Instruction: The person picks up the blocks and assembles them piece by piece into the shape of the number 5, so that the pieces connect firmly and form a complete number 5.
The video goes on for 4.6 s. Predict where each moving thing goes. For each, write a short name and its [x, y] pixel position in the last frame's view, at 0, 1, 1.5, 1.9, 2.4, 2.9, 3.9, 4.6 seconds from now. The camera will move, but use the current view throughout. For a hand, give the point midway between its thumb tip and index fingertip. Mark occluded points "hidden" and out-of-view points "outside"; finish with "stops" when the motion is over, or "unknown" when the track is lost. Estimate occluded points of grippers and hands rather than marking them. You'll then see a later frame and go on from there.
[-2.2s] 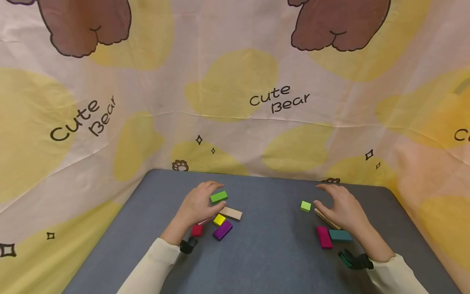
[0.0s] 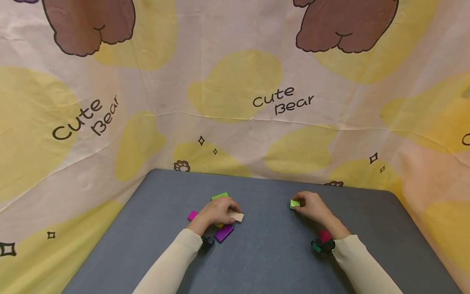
small lime green square block: [295, 204] [280, 204] stops
long natural wood block: [234, 215] [245, 205] [256, 201] [264, 202] stops
left hand: [234, 217] [248, 206] [260, 202] [266, 202] [269, 203] [269, 203] [256, 190] [237, 188]
right hand: [291, 205] [276, 205] stops

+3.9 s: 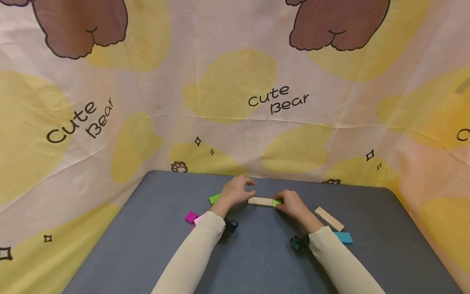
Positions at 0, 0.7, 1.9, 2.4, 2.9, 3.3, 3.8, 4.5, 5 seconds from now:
green rectangular block: [217, 198] hidden [221, 197] [225, 194] [234, 200] [242, 203] stops
left hand: [253, 190] [234, 188] [223, 198] [227, 196] [236, 199] [242, 201] [244, 201] [244, 202] [241, 198]

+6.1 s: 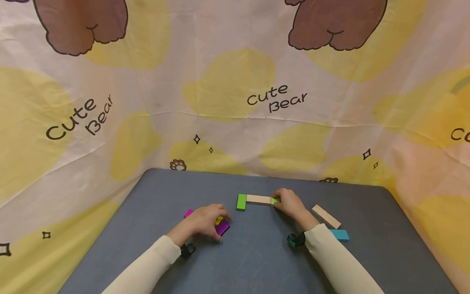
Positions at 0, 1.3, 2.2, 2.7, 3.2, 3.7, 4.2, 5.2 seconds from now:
purple rectangular block: [222, 229] [233, 222] [239, 221] stops
left hand: [224, 231] [236, 224] [236, 222] [235, 222] [235, 221] stops
right hand: [271, 202] [271, 202] [271, 202] [271, 202] [270, 201] [271, 201] [271, 199] [310, 206]

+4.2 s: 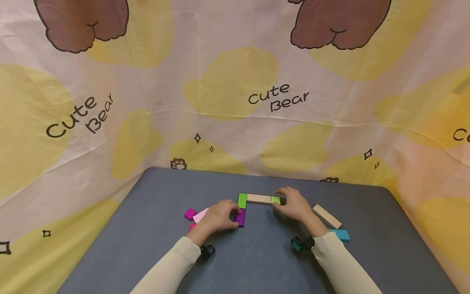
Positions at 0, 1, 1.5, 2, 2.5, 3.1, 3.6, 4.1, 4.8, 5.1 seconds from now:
long natural wood block: [328, 216] [328, 216] [326, 215] [325, 216] [313, 210] [284, 217] [269, 224] [258, 230] stops
right hand: [271, 199] [311, 206] [318, 213] [318, 215] [307, 208] [277, 215] [261, 223] [252, 228] stops

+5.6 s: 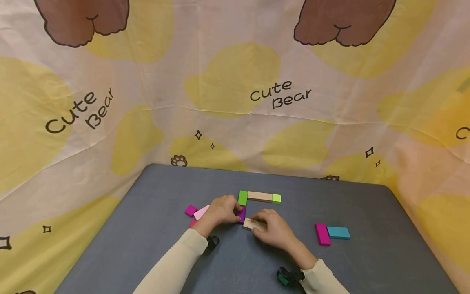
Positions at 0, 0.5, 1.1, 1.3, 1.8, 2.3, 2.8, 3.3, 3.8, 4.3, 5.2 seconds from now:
magenta rectangular block: [322, 234] [322, 234] [322, 234] [322, 234] [322, 234] [323, 233] [323, 234] [317, 234] [304, 232] [289, 237] [276, 240]
right hand: [250, 225] [262, 223] [288, 223] [300, 224] [312, 229] [316, 232] [316, 233] [311, 233] [299, 232] [283, 237] [271, 242]

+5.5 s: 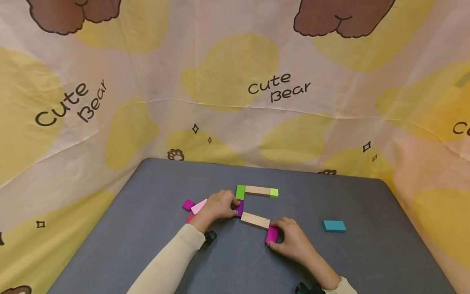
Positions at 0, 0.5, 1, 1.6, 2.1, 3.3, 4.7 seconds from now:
teal rectangular block: [334, 225] [334, 225] [334, 225] [334, 225] [334, 225] [330, 224] [288, 236]
right hand: [267, 236] [267, 234] [286, 222] [322, 218] [328, 222] [327, 225] [282, 239]

